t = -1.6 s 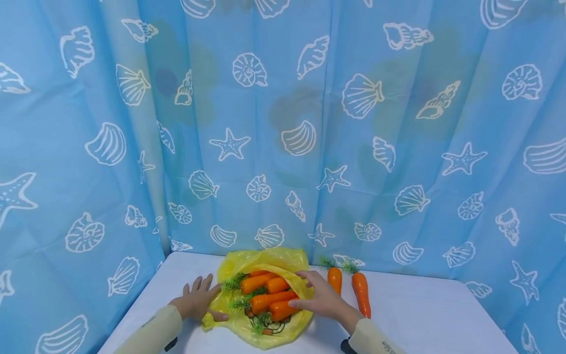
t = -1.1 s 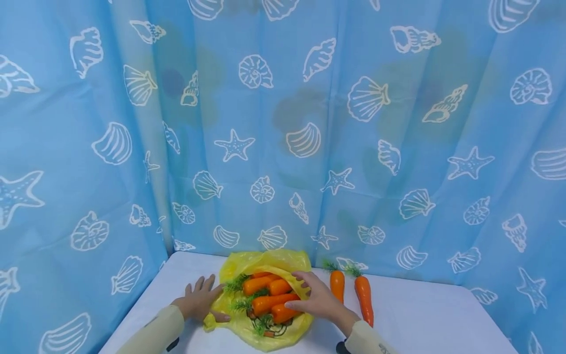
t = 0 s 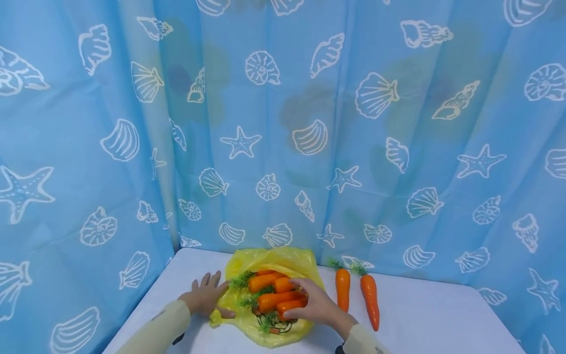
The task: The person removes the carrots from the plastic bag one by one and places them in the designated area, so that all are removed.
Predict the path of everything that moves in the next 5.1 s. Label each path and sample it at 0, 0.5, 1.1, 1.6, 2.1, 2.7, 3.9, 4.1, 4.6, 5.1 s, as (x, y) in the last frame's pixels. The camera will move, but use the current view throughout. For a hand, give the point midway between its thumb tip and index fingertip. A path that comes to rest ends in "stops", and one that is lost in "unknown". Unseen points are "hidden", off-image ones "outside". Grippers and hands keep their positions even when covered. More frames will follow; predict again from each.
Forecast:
orange carrot with green top: (290, 310) (290, 310) (292, 311) (294, 314) (293, 316) (290, 316) (288, 319) (288, 319) (287, 320) (285, 323)
right hand: (290, 292) (288, 295) (291, 298) (293, 306) (293, 310) (291, 313) (289, 317) (290, 317) (289, 319) (285, 319)

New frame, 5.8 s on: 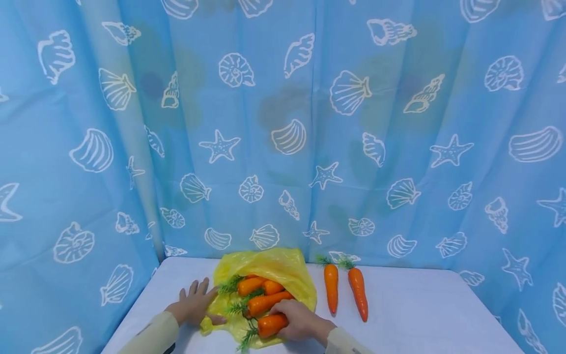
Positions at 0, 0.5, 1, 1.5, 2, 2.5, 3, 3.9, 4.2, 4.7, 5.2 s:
orange carrot with green top: (273, 325) (273, 324) (273, 325) (273, 323) (273, 323) (271, 322) (265, 310) (279, 295) (282, 293) (289, 291) (297, 288)
right hand: (275, 321) (275, 321) (274, 319) (274, 322) (274, 321) (273, 320) (264, 310) (278, 288) (283, 287) (287, 284) (296, 281)

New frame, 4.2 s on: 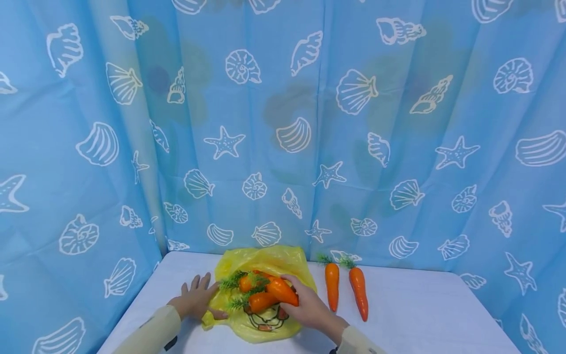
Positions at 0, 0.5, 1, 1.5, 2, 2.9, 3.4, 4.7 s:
orange carrot with green top: (283, 291) (290, 289) (298, 286) (304, 287) (313, 284) (331, 282) (340, 283) (360, 283)
right hand: (284, 284) (288, 282) (297, 279) (301, 280) (310, 277) (328, 274) (337, 275) (355, 274)

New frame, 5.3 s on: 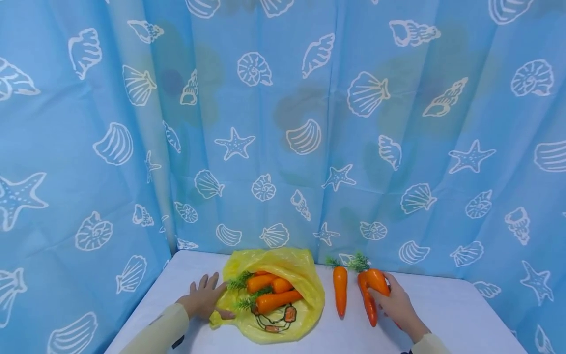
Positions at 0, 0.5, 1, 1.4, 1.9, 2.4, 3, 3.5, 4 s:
orange carrot with green top: (378, 284) (390, 287) (395, 289) (398, 292) (399, 295) (398, 296) (397, 296) (395, 297) (396, 302)
right hand: (375, 277) (384, 279) (392, 281) (396, 286) (397, 290) stops

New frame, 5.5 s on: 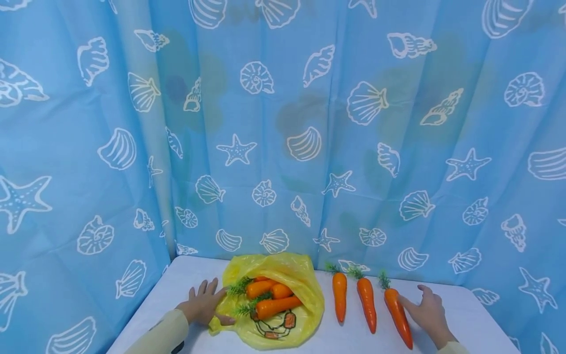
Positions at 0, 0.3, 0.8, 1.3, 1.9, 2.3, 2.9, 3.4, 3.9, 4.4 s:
right hand: (407, 289) (404, 281) (388, 272) (373, 270) (358, 266) (352, 266) (343, 266) (331, 266) (326, 267) (321, 269)

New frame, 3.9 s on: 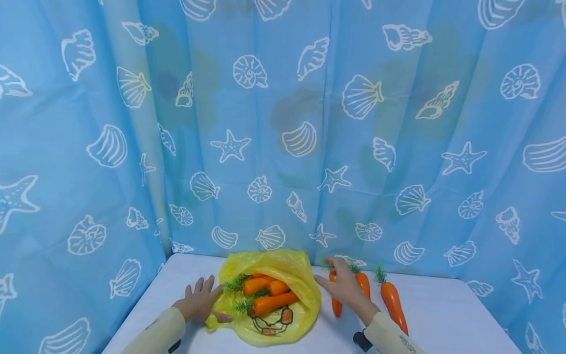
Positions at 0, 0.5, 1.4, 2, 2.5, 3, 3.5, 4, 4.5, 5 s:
right hand: (323, 263) (318, 265) (308, 268) (302, 272) (298, 274) (293, 275) (290, 280) (289, 282) (287, 283) (287, 287)

